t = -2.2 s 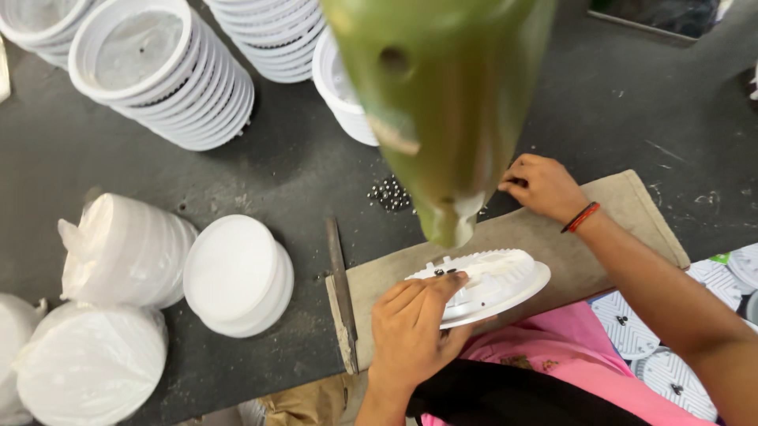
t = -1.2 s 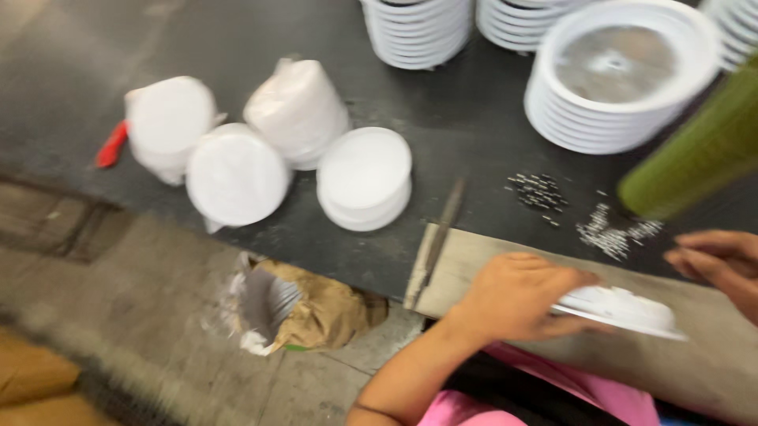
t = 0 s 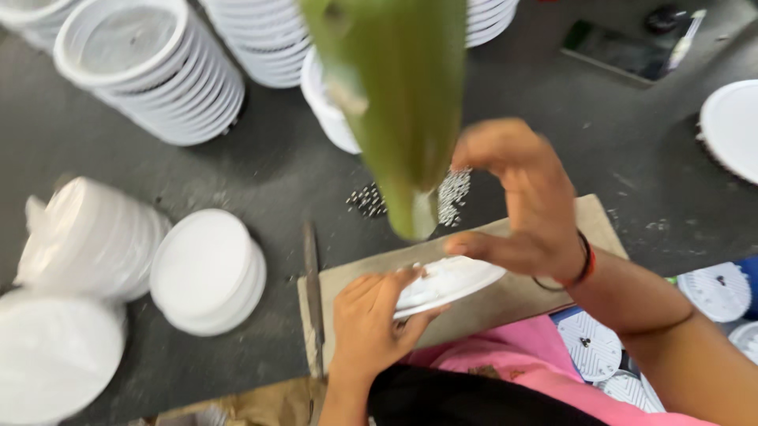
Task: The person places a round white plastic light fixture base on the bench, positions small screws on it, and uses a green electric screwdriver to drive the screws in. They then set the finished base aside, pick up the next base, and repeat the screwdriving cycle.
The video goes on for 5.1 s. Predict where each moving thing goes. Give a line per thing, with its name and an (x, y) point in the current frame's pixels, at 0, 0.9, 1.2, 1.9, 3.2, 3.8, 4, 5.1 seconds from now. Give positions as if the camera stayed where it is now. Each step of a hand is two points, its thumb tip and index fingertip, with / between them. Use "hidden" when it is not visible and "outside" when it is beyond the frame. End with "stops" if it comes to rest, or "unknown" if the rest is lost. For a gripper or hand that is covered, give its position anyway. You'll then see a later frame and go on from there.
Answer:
green electric screwdriver: (397, 95) (553, 173) (555, 154) (429, 110) stops
round white light fixture base: (444, 286) (442, 276) (440, 269) (404, 291) (454, 288) (455, 296) (459, 294) (451, 288)
left hand: (441, 306)/(413, 272) (455, 292)/(426, 260) (455, 283)/(427, 250) (390, 315)/(356, 291) (444, 315)/(428, 273) (434, 320)/(432, 281) (449, 319)/(436, 280) (458, 304)/(436, 264)
right hand: (449, 235)/(462, 186) (467, 248)/(483, 211) (456, 248)/(474, 203) (444, 278)/(444, 198) (471, 173)/(470, 160) (473, 174)/(462, 155) (493, 226)/(492, 218) (473, 294)/(461, 288)

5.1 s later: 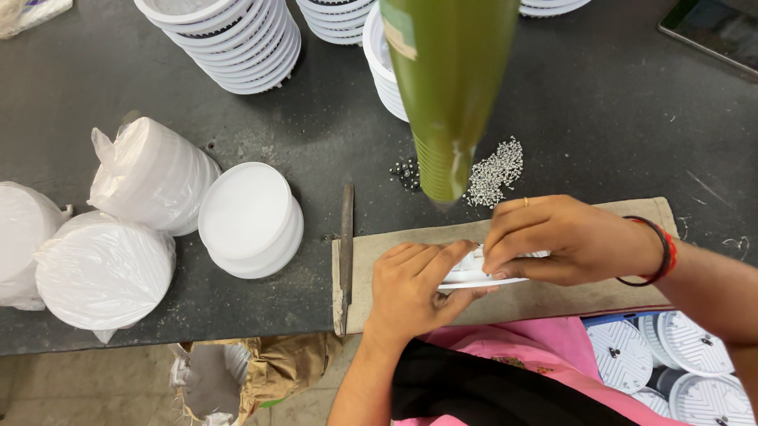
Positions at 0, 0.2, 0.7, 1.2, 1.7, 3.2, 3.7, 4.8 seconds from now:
green electric screwdriver: (448, 77) (448, 77) (448, 77) (448, 77) (484, 73) (620, 99) (312, 146) (312, 146)
round white light fixture base: (480, 270) (474, 268) (473, 266) (464, 262) (480, 260) (476, 244) (463, 286) hidden
left hand: (484, 287)/(468, 244) (484, 287)/(465, 243) (483, 285)/(463, 240) (479, 282)/(458, 238) (480, 279)/(460, 238) (482, 264)/(457, 222) (437, 295)/(425, 262) (498, 285)/(479, 267)
right hand: (502, 280)/(491, 271) (501, 280)/(486, 272) (500, 274)/(486, 269) (504, 269)/(480, 265) (434, 188)/(431, 122) (477, 214)/(503, 162) (504, 310)/(503, 238) unknown

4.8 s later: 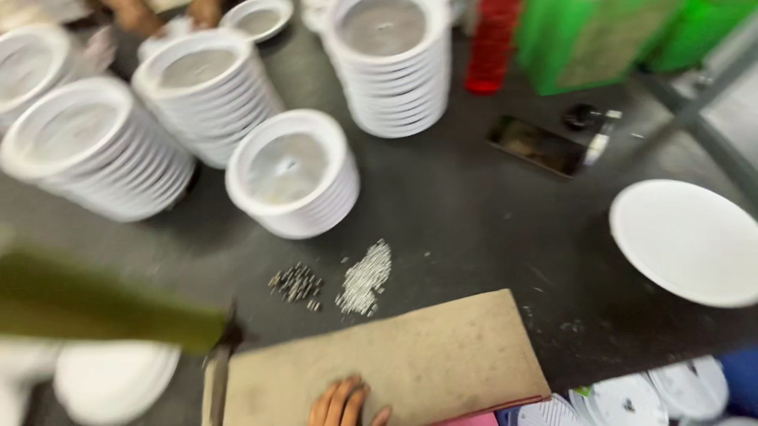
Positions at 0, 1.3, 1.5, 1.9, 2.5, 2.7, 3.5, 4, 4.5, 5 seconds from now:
green electric screwdriver: (95, 305) (95, 305) (95, 305) (95, 305) (95, 305) (95, 305) (95, 305) (229, 247) (343, 267) (388, 279)
round white light fixture base: (288, 166) (288, 166) (288, 166) (288, 166) (288, 166) (288, 166) (210, 204) (315, 398) (317, 405) (340, 381)

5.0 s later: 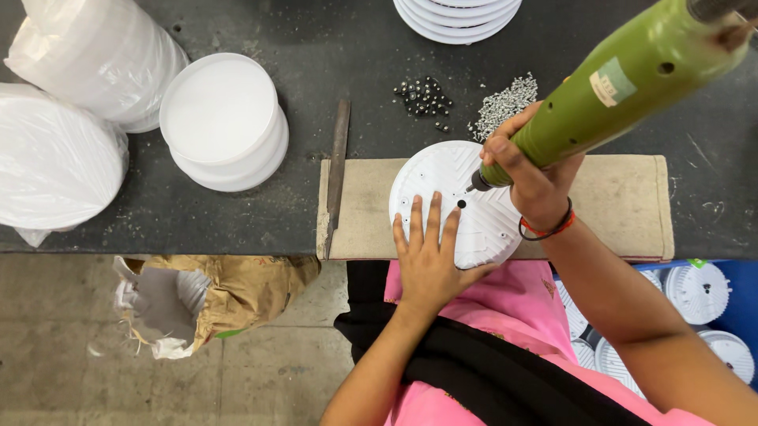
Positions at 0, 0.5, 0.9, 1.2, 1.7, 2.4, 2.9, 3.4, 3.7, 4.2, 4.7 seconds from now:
green electric screwdriver: (604, 95) (597, 111) (605, 105) (564, 112) (629, 88) (619, 108) (607, 110) (600, 104) (616, 99) (609, 106) (616, 111)
left hand: (496, 266)/(453, 209) (404, 142)/(407, 129) (403, 107)/(400, 99) (409, 123)/(399, 113) (436, 167)/(437, 159) (456, 202)/(459, 193) (458, 202)/(461, 193) (460, 201)/(462, 193) (432, 194)/(441, 179) stops
right hand: (500, 141)/(526, 107) (486, 153)/(510, 125) (488, 151)/(515, 122) (464, 159)/(475, 150) (499, 140)/(520, 119) (496, 150)/(522, 120) (489, 153)/(516, 123) (487, 155)/(510, 129) (492, 151)/(517, 130) (493, 152)/(518, 131) (491, 155)/(518, 136)

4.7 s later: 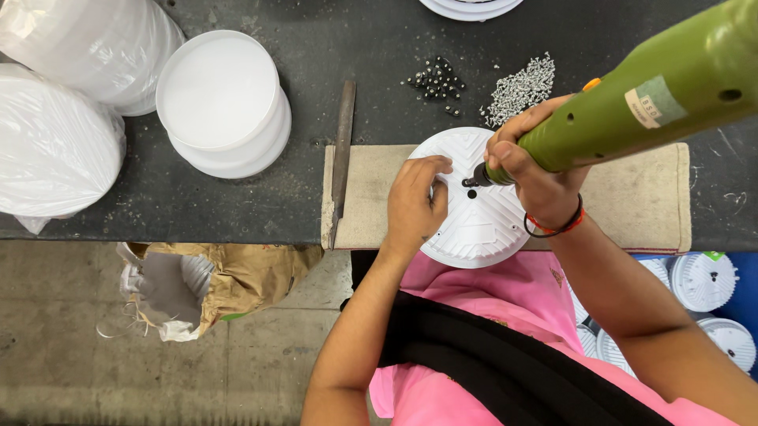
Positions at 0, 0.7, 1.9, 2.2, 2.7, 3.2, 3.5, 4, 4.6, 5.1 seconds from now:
green electric screwdriver: (640, 101) (648, 33) outside stops
round white light fixture base: (469, 196) (467, 204) (449, 195) (449, 195) (449, 195) (444, 195) (435, 195) (483, 196) (500, 196) (498, 210)
round translucent white diffuser cover: (217, 90) (217, 90) (216, 94) (219, 116) (472, 270) (534, 224) (540, 232) (528, 227) (560, 209) (548, 227)
left hand: (438, 183)/(447, 168) (454, 264)/(453, 214) (278, 134)/(243, 113) (257, 151)/(256, 136) (420, 282)/(405, 275) (425, 234)/(399, 191) (382, 209)/(370, 183) (477, 227)/(481, 184) (508, 243)/(499, 182) (484, 246)/(503, 203)
right hand: (500, 144)/(530, 125) (516, 116)/(573, 27) (574, 185)/(573, 172) (554, 204)/(556, 186) (512, 232)/(512, 202) (573, 229)/(580, 216) (586, 231)/(595, 216) (523, 206)/(547, 181) (504, 212)/(561, 186) (513, 210)/(591, 182)

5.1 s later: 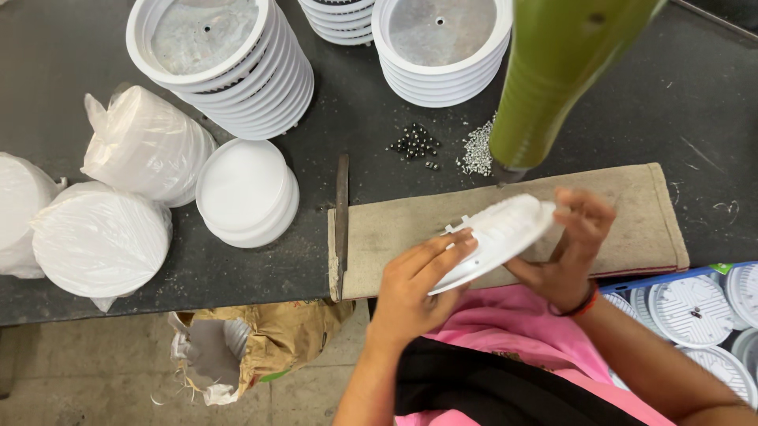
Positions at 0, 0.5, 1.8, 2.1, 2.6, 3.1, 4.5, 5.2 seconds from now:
green electric screwdriver: (557, 65) (557, 65) (557, 65) (557, 65) (494, 49) (689, 102) (506, 14) (506, 14)
round white light fixture base: (488, 245) (477, 257) (488, 251) (486, 251) (501, 243) (496, 240) (428, 265) (490, 270)
round translucent white diffuser cover: (497, 257) hidden hidden hidden hidden hidden (433, 281) hidden
left hand: (469, 281)/(474, 240) (473, 288)/(467, 247) (492, 281)/(473, 243) (493, 279)/(476, 239) (495, 272)/(475, 231) (503, 266)/(477, 226) (358, 313)/(350, 273) (477, 291)/(476, 244)
right hand: (499, 244)/(555, 210) (495, 269)/(506, 229) (527, 258)/(521, 246) (523, 268)/(507, 262) (434, 122)/(446, 83) (557, 190)/(569, 129) (487, 297)/(480, 231) (506, 290)/(502, 242)

